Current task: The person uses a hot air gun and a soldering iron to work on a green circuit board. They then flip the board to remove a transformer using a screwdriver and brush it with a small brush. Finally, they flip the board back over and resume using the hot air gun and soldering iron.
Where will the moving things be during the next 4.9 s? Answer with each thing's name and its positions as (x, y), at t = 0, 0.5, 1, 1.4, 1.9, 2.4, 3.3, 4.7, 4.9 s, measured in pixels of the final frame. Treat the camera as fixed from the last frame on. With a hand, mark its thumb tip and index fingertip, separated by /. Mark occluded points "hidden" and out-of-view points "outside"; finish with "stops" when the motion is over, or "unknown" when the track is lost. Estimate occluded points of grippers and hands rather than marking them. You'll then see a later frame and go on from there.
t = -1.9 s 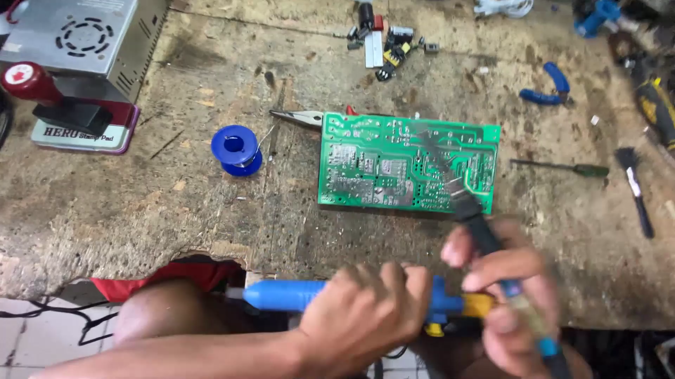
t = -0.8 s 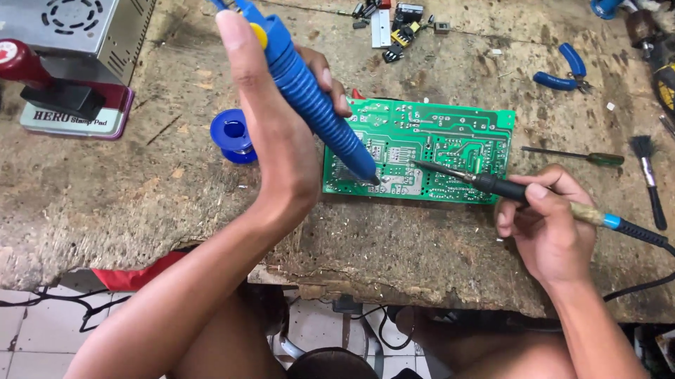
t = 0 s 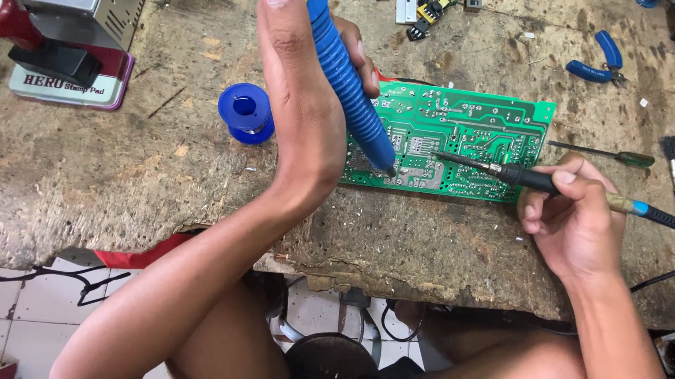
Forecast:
blue desoldering pump: (340, 74) (342, 77) (347, 79) (342, 79) (349, 82) (369, 73) (448, 71) (409, 293) (422, 264)
soldering iron: (536, 180) (538, 168) (537, 160) (536, 162) (537, 166) (539, 167) (541, 169) (571, 220) (591, 210)
left hand: outside/(320, 14) (287, 4)/(321, 26) (295, 7)/(322, 23) (291, 7)/(323, 27) (297, 12)/(333, 31) (298, 11)/(365, 47) (421, 21)/(422, 14) (463, 267)/(454, 284) (453, 241)/(440, 262)
right hand: (557, 177)/(549, 184) (560, 164)/(559, 169) (562, 155)/(567, 165) (561, 155)/(560, 161) (562, 161)/(556, 168) (561, 160)/(568, 175) (560, 162)/(575, 176) (592, 300)/(574, 272) (613, 276)/(596, 247)

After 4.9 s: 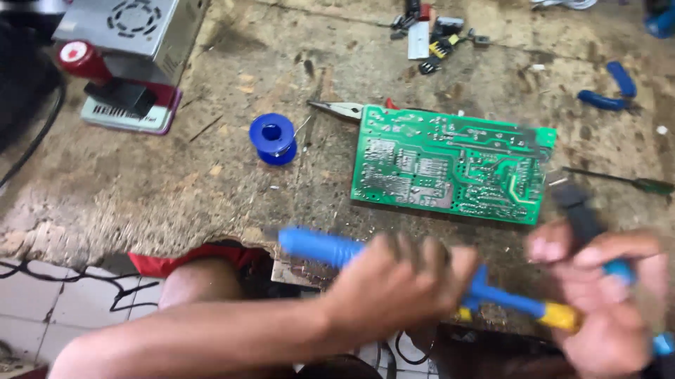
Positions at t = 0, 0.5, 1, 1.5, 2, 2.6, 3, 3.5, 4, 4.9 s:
blue desoldering pump: (422, 274) (408, 288) (457, 200) (275, 55) (280, 75) (295, 92) (295, 96) (302, 97) (303, 96) (339, 82)
soldering iron: (585, 226) (560, 241) outside (541, 215) (535, 208) stops
left hand: (452, 252)/(439, 272) (440, 265)/(433, 287) (412, 208)/(431, 180) (186, 17)/(302, 51) (195, 30)/(294, 54) (225, 45)/(310, 65) (236, 45)/(308, 65) (242, 47)/(314, 65) (244, 44)/(318, 61) (280, 51)/(356, 77)
right hand: (607, 290)/(593, 262) (564, 346)/(562, 287) outside/(655, 199) (567, 223)/(564, 222) (560, 215)/(560, 215) (560, 205)/(567, 211) (566, 204)/(571, 212) (563, 202)/(568, 209) (563, 200)/(569, 210) (555, 207)/(568, 216)

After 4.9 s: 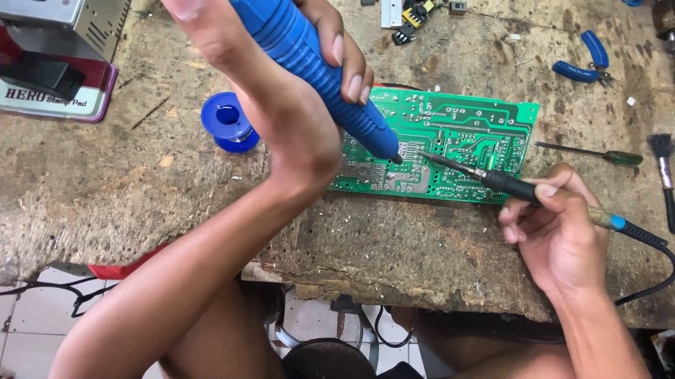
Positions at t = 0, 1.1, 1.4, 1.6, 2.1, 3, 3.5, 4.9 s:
blue desoldering pump: (304, 58) (381, 30) outside outside (191, 38) (203, 21) (194, 20) (234, 99)
soldering iron: (519, 189) (527, 191) outside outside outside hidden hidden hidden
green and beige circuit board: (430, 145) (430, 145) (430, 145) (430, 145) (430, 145) (430, 145) (421, 146) (540, 66)
left hand: (213, 10)/(327, 51) outside unknown
right hand: (540, 192)/(552, 200) (549, 193)/(557, 203) outside outside outside outside (411, 225)/(421, 73) (503, 209)/(462, 31)

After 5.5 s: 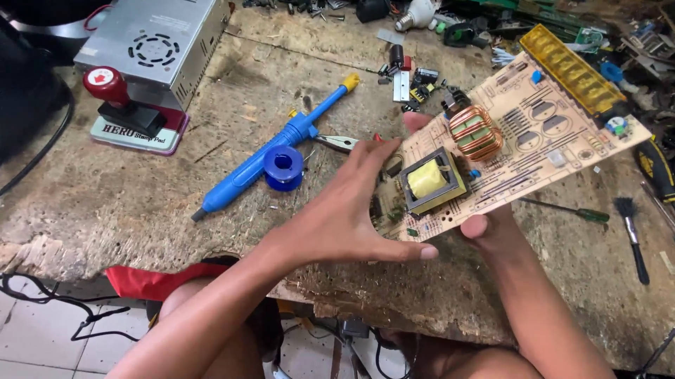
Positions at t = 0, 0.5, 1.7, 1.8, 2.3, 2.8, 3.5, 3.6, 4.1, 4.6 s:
green and beige circuit board: (501, 147) (421, 183) (394, 232) (394, 232) (394, 232) (394, 232) (382, 232) stops
small green-handled screwdriver: (570, 210) (571, 209) (450, 265) (448, 269) (442, 265) (438, 262) (430, 269) (429, 268) (430, 272) (423, 273)
left hand: (427, 260)/(401, 135) (365, 261)/(364, 143) (357, 273)/(386, 193) (355, 274)/(386, 196) (382, 257)/(399, 201) (378, 261)/(387, 223) (357, 268)/(383, 203) (354, 267)/(382, 204) (351, 271)/(375, 213) (348, 270)/(371, 219)
right hand: (480, 228)/(419, 117) (575, 220)/(571, 196) (483, 283)/(459, 265) (480, 289)/(457, 271) (466, 285)/(458, 274) (457, 273)/(451, 265) (455, 284)/(443, 274) (458, 281)/(443, 274) (458, 282)/(440, 280) (457, 288)/(431, 276)

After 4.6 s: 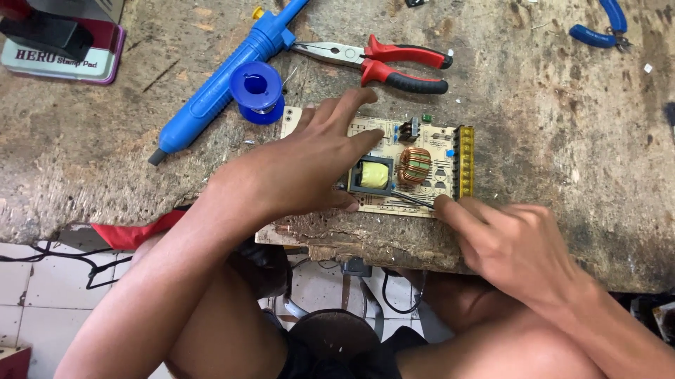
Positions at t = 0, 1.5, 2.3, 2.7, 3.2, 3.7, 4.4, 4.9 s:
green and beige circuit board: (380, 163) (382, 162) (406, 166) (406, 165) (390, 170) stops
small green-handled screwdriver: (432, 206) (429, 209) (476, 222) (478, 224) (449, 224) (446, 231) stops
left hand: (344, 210)/(370, 147) (343, 206)/(379, 153) (382, 202)/(373, 144) (384, 198)/(376, 140) (366, 217)/(381, 152) (363, 217)/(392, 146) (360, 215)/(391, 145) (359, 207)/(393, 147)
right hand: (474, 222)/(443, 211) (438, 220)/(438, 225) (480, 234)/(478, 228) (481, 233)/(479, 222) (455, 244)/(458, 236) (452, 244)/(448, 241) (457, 239)/(451, 232) (451, 238)/(441, 237)

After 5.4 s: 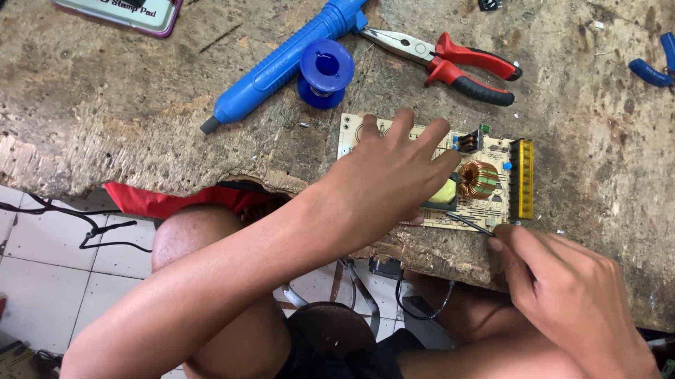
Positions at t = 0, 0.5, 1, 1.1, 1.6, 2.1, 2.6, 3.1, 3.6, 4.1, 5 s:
green and beige circuit board: (439, 176) (439, 175) (439, 174) (439, 174) (438, 174) (439, 175) (434, 171) (463, 196) (487, 159) (495, 146) (483, 154)
small green-handled screwdriver: (491, 234) (490, 240) (493, 236) (491, 235) (491, 230) (494, 235) (605, 203) (552, 169) (533, 148) (541, 146) (533, 161)
left hand: (411, 218)/(449, 151) (411, 218)/(451, 151) (421, 222)/(456, 155) (427, 217)/(459, 152) (414, 227)/(460, 148) (416, 232)/(462, 148) (406, 191)/(450, 159) (408, 175)/(462, 185) (426, 113)/(493, 127) (524, 176)/(490, 106) (460, 194)/(495, 117)
right hand: (505, 247)/(507, 249) (495, 248)/(497, 262) (495, 240)/(495, 254) (498, 244)/(498, 249) (516, 239)/(498, 237) (494, 240)/(502, 260) (612, 213)/(595, 216) (558, 173)/(542, 163) (539, 152)/(543, 149) (547, 155)/(545, 140) (537, 164)/(536, 155)

